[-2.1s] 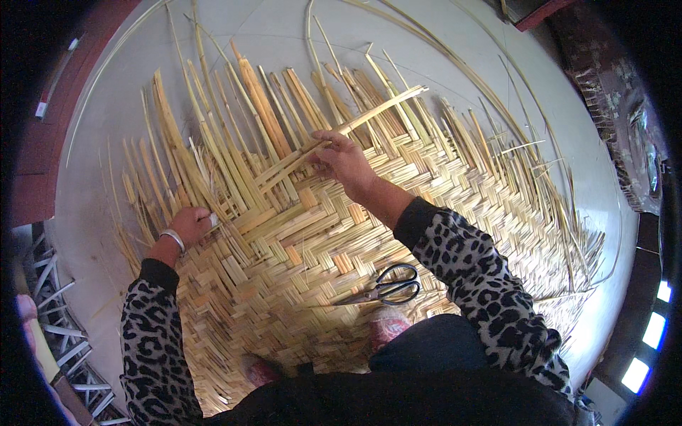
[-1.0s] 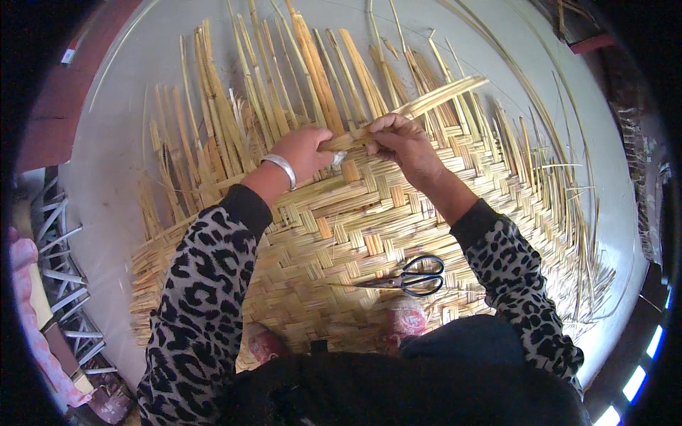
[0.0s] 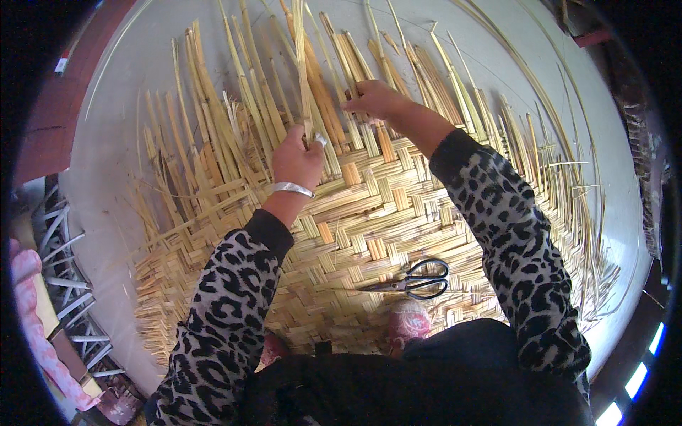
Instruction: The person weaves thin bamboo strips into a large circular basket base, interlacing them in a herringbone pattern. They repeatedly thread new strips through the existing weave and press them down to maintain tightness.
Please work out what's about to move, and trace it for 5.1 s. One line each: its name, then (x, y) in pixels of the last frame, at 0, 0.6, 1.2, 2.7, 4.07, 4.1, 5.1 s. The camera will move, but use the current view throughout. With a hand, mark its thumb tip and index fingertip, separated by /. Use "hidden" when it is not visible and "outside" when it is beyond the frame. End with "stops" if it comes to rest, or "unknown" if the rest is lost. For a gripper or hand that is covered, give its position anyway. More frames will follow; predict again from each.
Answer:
pair of flat bamboo strips: (307, 112) (360, 107) (375, 135) (382, 134) (382, 99) (382, 99) (371, 101)
left hand: (317, 142)/(307, 134) (328, 144)/(318, 145) (324, 149)/(322, 144) (322, 171)/(326, 148) (386, 121)/(373, 127) (386, 121)/(373, 127) (381, 116)/(368, 128)
right hand: (339, 110)/(350, 106) (394, 72)/(385, 64) (431, 115)/(424, 110) (421, 125)/(416, 119) (403, 100)/(407, 92) (401, 100)/(406, 91) (390, 109)/(393, 101)

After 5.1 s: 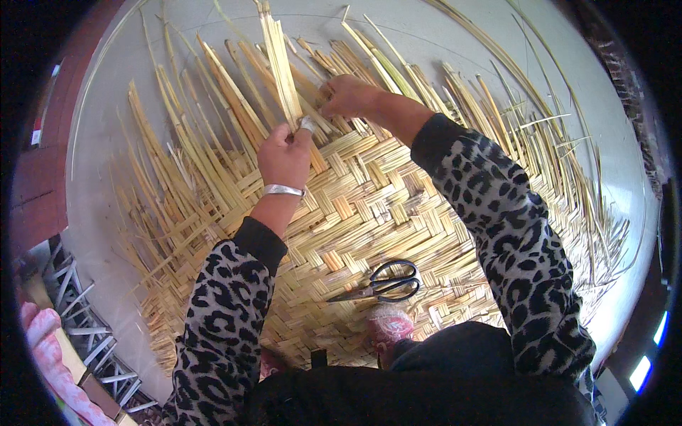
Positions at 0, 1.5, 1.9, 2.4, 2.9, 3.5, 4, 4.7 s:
pair of flat bamboo strips: (294, 115) (309, 110) (317, 112) (314, 116) (299, 111) (320, 105) (320, 102) (343, 110)
left hand: (307, 127)/(299, 143) (319, 128)/(306, 137) (331, 129)/(318, 132) (325, 128)/(308, 129) (312, 121)/(297, 138) (323, 131)/(311, 139) (320, 131)/(311, 141) (320, 129)/(316, 127)
right hand: (321, 115)/(326, 104) (325, 102)/(329, 102) (323, 103)/(327, 102) (327, 105)/(328, 103) (323, 106)/(326, 100) (330, 99)/(321, 99) (338, 62)/(325, 57) (370, 74)/(362, 68)

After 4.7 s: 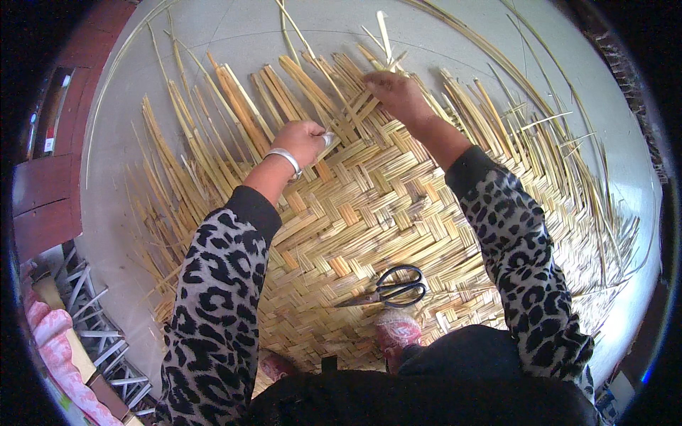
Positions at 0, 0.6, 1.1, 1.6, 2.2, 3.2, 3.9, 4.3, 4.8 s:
pair of flat bamboo strips: (346, 121) (356, 131) (351, 131) (351, 131) (351, 131) (356, 128) (360, 123) stops
left hand: (326, 140)/(323, 138) (327, 145)/(326, 137) (329, 181)/(317, 154) (333, 184)/(317, 155) (342, 171)/(318, 142) (320, 147)/(321, 133) (318, 107)/(318, 111) (327, 127)/(324, 129) (329, 130)/(322, 132)
right hand: (371, 85)/(363, 80) (397, 102)/(390, 96) (378, 172)/(370, 159) (373, 173)/(366, 159) (370, 176)/(359, 164) (400, 91)/(395, 98) (393, 96)/(384, 102) (394, 94)/(384, 100) (388, 90)/(380, 98)

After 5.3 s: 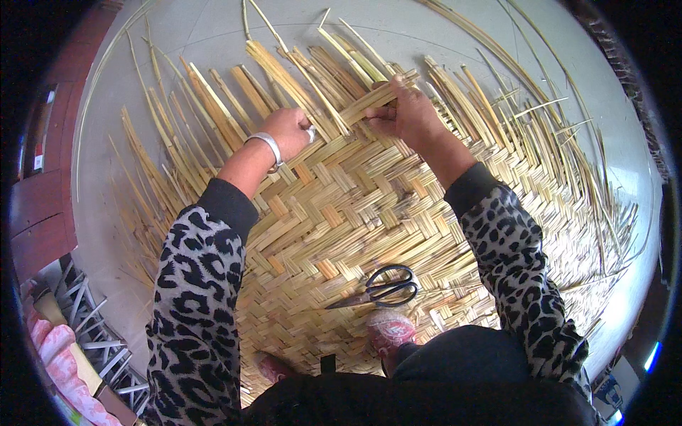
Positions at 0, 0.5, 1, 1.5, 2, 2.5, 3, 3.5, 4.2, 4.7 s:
pair of flat bamboo strips: (341, 118) (343, 120) (342, 121) (365, 106) (371, 102) (373, 103) (345, 91) (331, 97) (346, 118) (320, 136)
left hand: (312, 134)/(303, 130) (312, 140)/(306, 134) (301, 142)/(304, 140) (367, 114)/(360, 106) (372, 112)/(357, 112) (368, 114)/(360, 110) (355, 103)/(345, 110) (349, 99)/(349, 107) (359, 143)/(350, 120) (339, 201)/(326, 175)
right hand: (395, 75)/(376, 91) (405, 74)/(390, 83) (392, 83)/(380, 87) (394, 87)/(379, 93) (389, 32)/(382, 49) (377, 21)/(349, 61) (365, 30)/(345, 69) (350, 52)/(340, 75) (351, 87)/(359, 84) (289, 186)/(276, 150)

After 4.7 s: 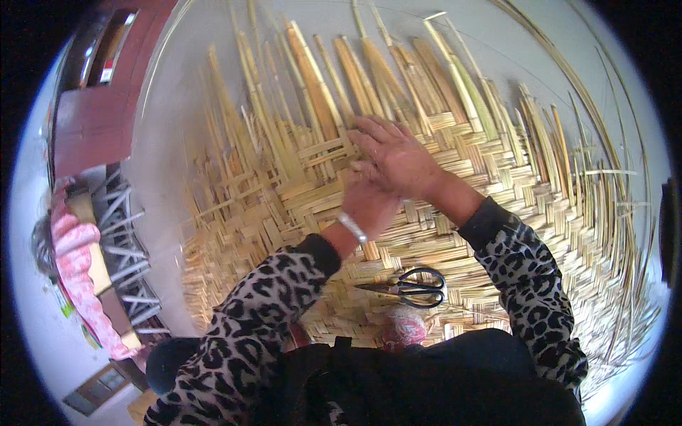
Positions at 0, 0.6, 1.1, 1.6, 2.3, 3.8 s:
long thin bamboo strip: (256, 190) (256, 190) (256, 190) (253, 189) (214, 227) hidden
left hand: (402, 192)/(398, 164) (344, 184)/(326, 151) (238, 203)/(236, 184) (253, 195)/(250, 198) (200, 235)/(202, 230) (229, 150)/(243, 149)
right hand: (362, 164)/(359, 126) (371, 176)/(367, 139) (356, 180)/(338, 145) (366, 186)/(343, 144) (356, 172)/(345, 146) (269, 177)/(278, 172)

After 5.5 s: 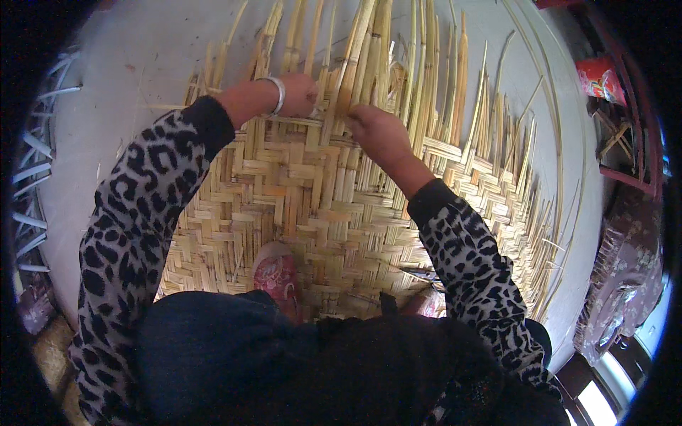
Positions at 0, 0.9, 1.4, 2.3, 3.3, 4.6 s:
long thin bamboo strip: (282, 119) (269, 122) (231, 109) (239, 121) stops
left hand: (308, 110)/(299, 105) (292, 124)/(284, 122) (273, 104)/(279, 99) (298, 100)/(283, 104) (291, 105)/(285, 100) (242, 120)/(244, 108)
right hand: (350, 122)/(355, 116) (369, 155)/(360, 135) (296, 130)/(304, 126) (310, 125)/(320, 122) (308, 117)/(314, 110) (301, 121)/(305, 112)

